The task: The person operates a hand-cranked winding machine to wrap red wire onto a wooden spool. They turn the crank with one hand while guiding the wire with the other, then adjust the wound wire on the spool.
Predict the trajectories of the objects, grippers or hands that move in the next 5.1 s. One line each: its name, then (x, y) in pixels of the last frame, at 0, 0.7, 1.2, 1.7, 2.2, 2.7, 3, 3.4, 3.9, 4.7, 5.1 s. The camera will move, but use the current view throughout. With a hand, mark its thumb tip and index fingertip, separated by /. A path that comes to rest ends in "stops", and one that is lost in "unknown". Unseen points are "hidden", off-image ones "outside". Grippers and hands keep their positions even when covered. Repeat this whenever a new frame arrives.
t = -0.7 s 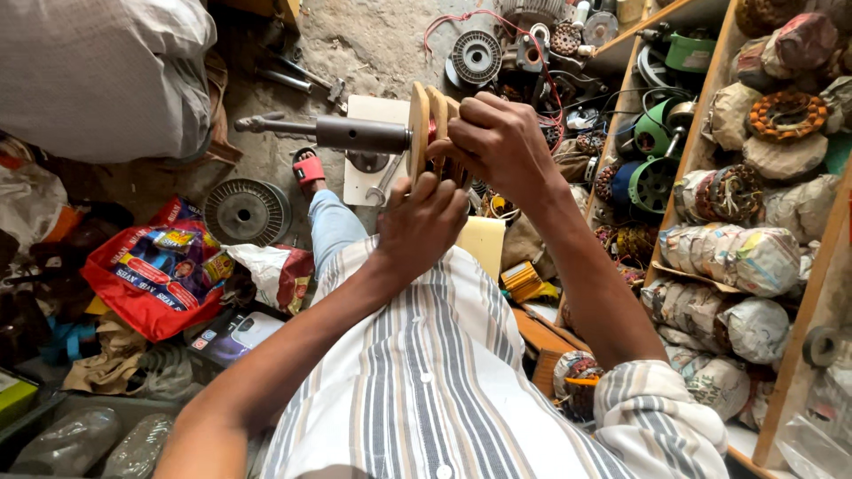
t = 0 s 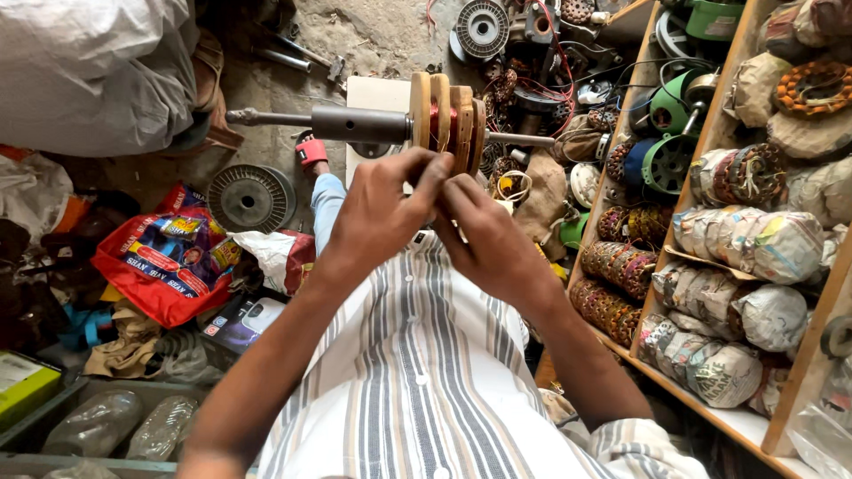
left hand: (433, 166)/(433, 152) (425, 146)/(390, 182) (477, 195)/(462, 198) (426, 205)/(418, 182) (409, 161)/(407, 124) (411, 187)/(401, 194) (405, 175)/(403, 181) (401, 177)/(392, 184) (434, 214)/(424, 213) (415, 187)/(408, 189) (387, 181)/(388, 168)
right hand: (434, 218)/(431, 195) (478, 152)/(469, 174) (389, 91)/(404, 107) (434, 173)/(435, 139) (425, 188)/(427, 172) (418, 195)/(426, 179) (425, 207)/(425, 195) (459, 175)/(458, 172) (437, 137)/(438, 130) (438, 178)/(429, 166) (423, 192)/(426, 181)

